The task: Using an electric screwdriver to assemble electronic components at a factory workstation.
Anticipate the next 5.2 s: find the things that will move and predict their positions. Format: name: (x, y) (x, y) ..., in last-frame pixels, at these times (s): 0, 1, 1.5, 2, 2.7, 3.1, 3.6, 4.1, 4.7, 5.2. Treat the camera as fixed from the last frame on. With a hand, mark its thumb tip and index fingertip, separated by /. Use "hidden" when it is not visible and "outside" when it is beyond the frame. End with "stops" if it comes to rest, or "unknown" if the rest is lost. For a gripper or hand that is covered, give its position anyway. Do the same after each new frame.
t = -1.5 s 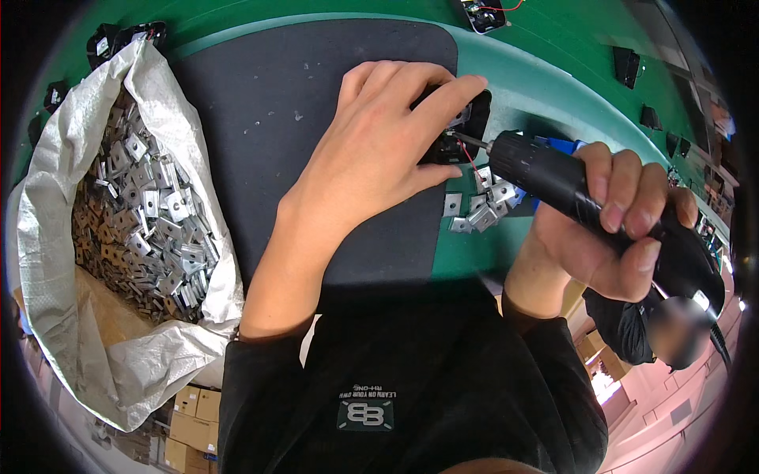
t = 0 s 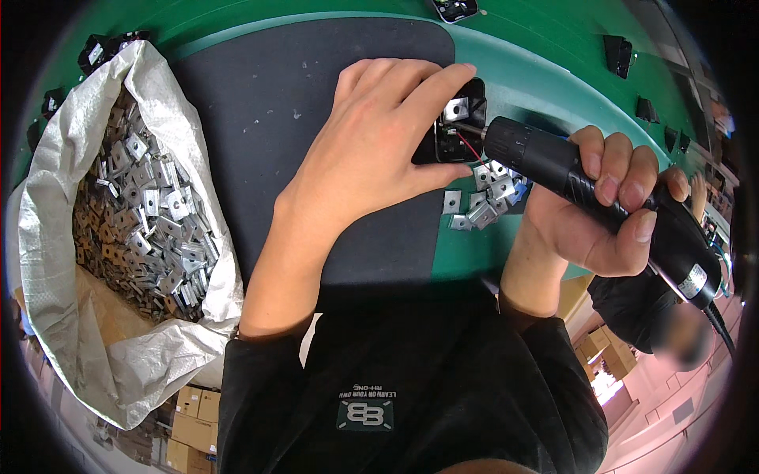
black electric screwdriver: (599, 190) (604, 201) (615, 222) (596, 199) (593, 194) (598, 202) (596, 206) (589, 203) (616, 244) (628, 280)
right hand: (641, 233)/(681, 192) (647, 252)/(687, 211) (664, 295)/(700, 257) (623, 240)/(677, 191) (627, 231)/(676, 183) (641, 260)/(683, 211) (642, 259)/(682, 214) (629, 258)/(673, 210) (669, 326)/(704, 283) (671, 366)/(697, 331)

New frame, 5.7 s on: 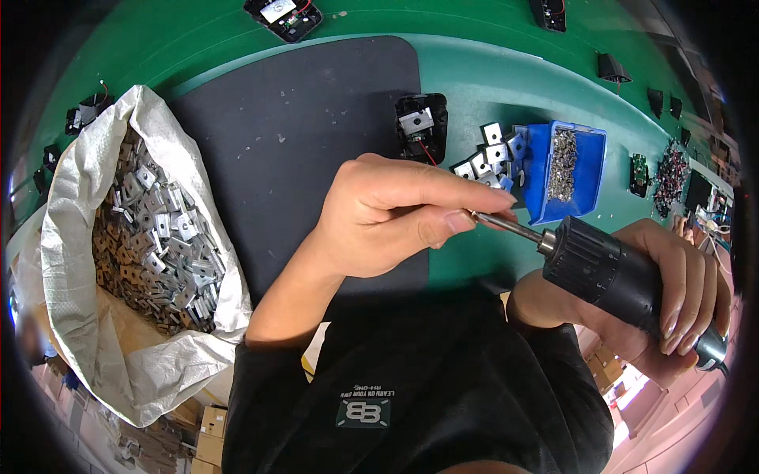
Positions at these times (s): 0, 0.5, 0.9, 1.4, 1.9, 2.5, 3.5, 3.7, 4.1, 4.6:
black electric screwdriver: (626, 282) (623, 293) (621, 285) (583, 197) (572, 187) (563, 212) (648, 321) (662, 268) (663, 217) (664, 222)
black plastic housing with red wire: (421, 128) (421, 128) (421, 128) (416, 137) (417, 143) (421, 140) (414, 40) outside outside outside
left hand: (468, 223)/(491, 199) (467, 219)/(493, 203) (478, 246)/(492, 184) (400, 180)/(423, 91) (405, 180)/(430, 103) (413, 170)/(435, 100) (431, 84)/(399, 3) (392, 12)/outside (465, 119)/(446, 94) (460, 184)/(461, 160)
right hand: (680, 374)/(703, 336) (672, 390)/(697, 354) (658, 392)/(696, 355) (626, 261)/(677, 208) (615, 251)/(671, 191) (556, 250)/(618, 224) (655, 329)/(692, 299) (670, 274)/(701, 245) (667, 215)/(689, 188) (677, 236)/(700, 195)

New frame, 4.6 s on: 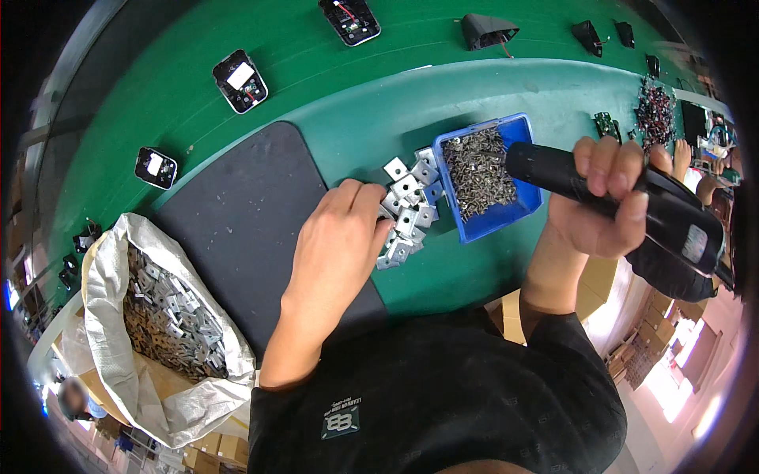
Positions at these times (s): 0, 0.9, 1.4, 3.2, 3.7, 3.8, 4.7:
black electric screwdriver: (617, 196) (625, 200) (625, 194) (618, 271) stops
square metal plate with hole: hidden (303, 94) (321, 21) (300, 191) stops
left hand: (385, 222)/(377, 201) (297, 107)/(284, 102) (311, 28)/(300, 23) (476, 211)/(496, 195) (484, 222)/(500, 202) (484, 222)/(499, 201) (487, 223)/(494, 208)
right hand: (639, 208)/(662, 140) (653, 238)/(672, 167) (656, 243)/(678, 180) (651, 336)/(685, 285) (652, 348)/(687, 304) stops

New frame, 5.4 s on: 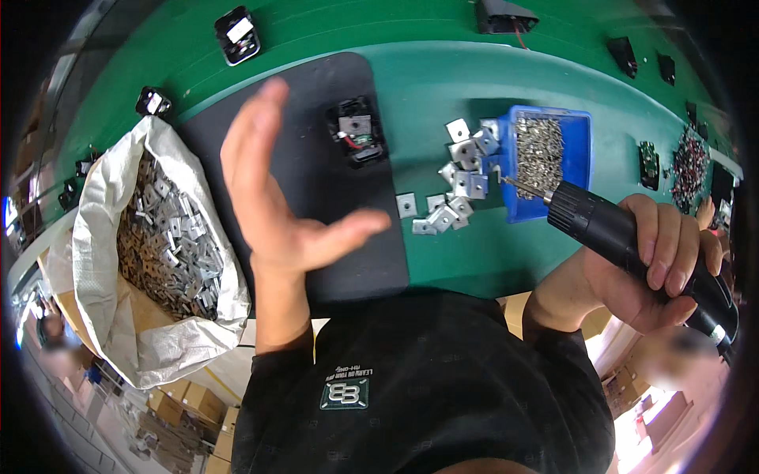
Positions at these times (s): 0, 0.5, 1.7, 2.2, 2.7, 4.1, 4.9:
black electric screwdriver: (637, 246) (475, 158) (400, 145) (657, 235) (665, 228) (661, 228) (654, 222)
black plastic housing with red wire: (357, 130) (369, 146) (368, 143) (351, 99) (355, 1) (273, 18) (273, 18)
black plastic housing with red wire: (506, 17) (506, 17) (506, 17) (506, 17) (506, 17) (398, 98) (422, 109)
square metal plate with hole: (355, 124) (370, 135) (365, 132) (340, 89) hidden outside outside
square metal plate with hole: hidden hidden hidden (457, 131) (457, 131) (451, 128) (418, 110)
left hand: (392, 220)/(287, 103) (372, 181)/(353, 101) (374, 179)/(357, 103) (365, 129)/(332, 57) (364, 16)/outside (440, 166)/(444, 150) (403, 110)/(408, 93)
right hand: (678, 328)/(712, 271) (544, 260)/(609, 120) (421, 213)/(469, 136) (688, 365)/(727, 309) (677, 236)/(707, 186) (694, 262)/(718, 228) (685, 258)/(711, 209)

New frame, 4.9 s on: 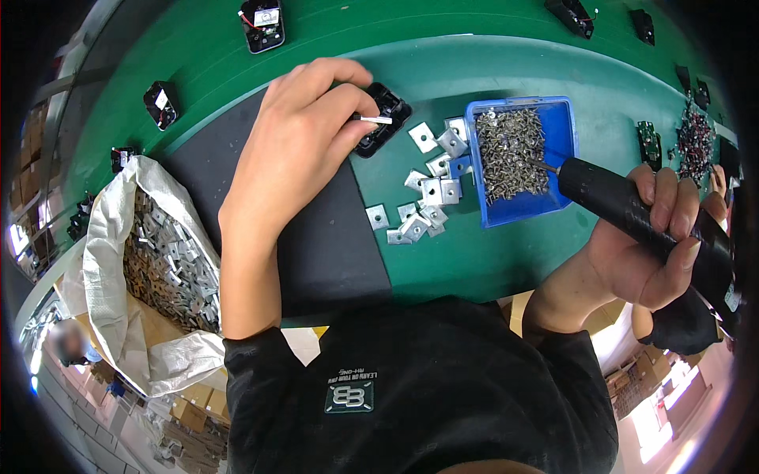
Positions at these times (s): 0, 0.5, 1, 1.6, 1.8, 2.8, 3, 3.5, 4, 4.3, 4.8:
black electric screwdriver: (650, 222) (644, 219) (647, 262) (642, 297) (632, 309) (595, 266) (567, 220) (540, 174) (531, 201) (512, 180) (513, 160)
black plastic housing with red wire: (379, 118) (382, 135) (378, 131) (378, 131) (378, 131) (378, 131) (386, 137) (380, 132) (380, 132) (380, 132) (390, 139)
left hand: (361, 122)/(361, 105) (376, 125)/(384, 97) (464, 218)/(481, 164) (503, 242)/(507, 214) (494, 262)/(490, 228) (381, 175)/(373, 65) (385, 173)/(387, 84) (395, 179)/(392, 122) (399, 169)/(399, 153) (389, 193)/(389, 94) (393, 175)/(389, 94)
right hand: (686, 265)/(719, 203) (682, 269)/(716, 199) (690, 355)/(723, 284) (680, 398)/(689, 360) (661, 412)/(674, 371) (642, 364)/(705, 298) (641, 319)/(696, 235) (651, 271)/(687, 153) (611, 330)/(688, 221) (585, 286)/(657, 170) (574, 228)/(629, 132)

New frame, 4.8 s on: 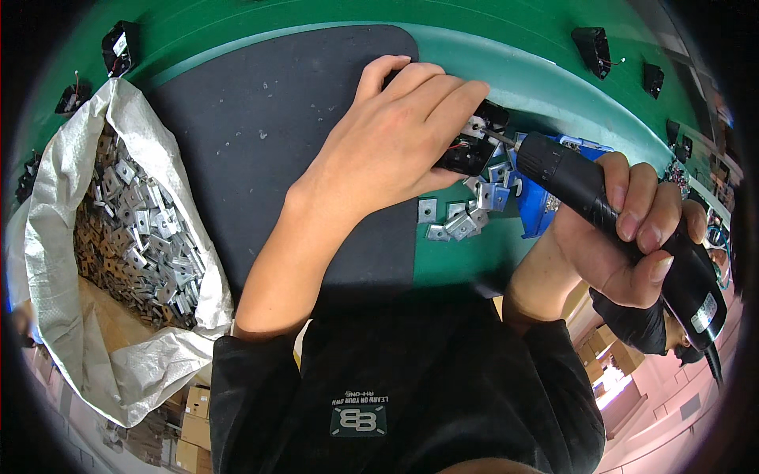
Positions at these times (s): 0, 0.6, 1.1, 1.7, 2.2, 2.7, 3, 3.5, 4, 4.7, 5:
black electric screwdriver: (623, 216) (609, 221) (655, 278) (656, 255) (652, 243) (656, 270) (658, 291) (664, 270) (664, 262) (650, 296) (644, 309)
black plastic housing with red wire: (472, 136) (475, 138) (465, 91) (482, 16) outside stops
black plastic housing with red wire: (592, 51) (592, 51) (592, 51) (592, 51) (592, 51) (592, 51) (592, 51) (592, 51) (512, 20) (521, 103) (521, 103)
square metal plate with hole: (474, 127) (477, 127) (475, 80) (484, 6) outside stops
square metal plate with hole: (494, 141) (494, 141) (494, 141) (494, 141) (494, 141) (473, 141) (517, 93) (571, 28) (556, 24) (519, 77) (494, 112)
left hand: (445, 168)/(487, 91) (444, 168)/(486, 97) (444, 124)/(477, 44) (464, 55)/outside (453, 112)/(487, 66) (464, 150)/(478, 130) (514, 101)/(505, 87) (575, 27)/(563, 18) (563, 16)/outside (535, 213)/(578, 178) (539, 254)/(559, 236)
right hand: (655, 275)/(694, 236) (609, 297)/(653, 275) (663, 345)/(706, 319) (669, 294)/(701, 258) (664, 267)/(699, 227) (668, 305)/(698, 274) (667, 338)/(696, 308) (674, 311)/(697, 277) (671, 306)/(699, 271) (668, 356)/(697, 317) (665, 371)/(696, 329)

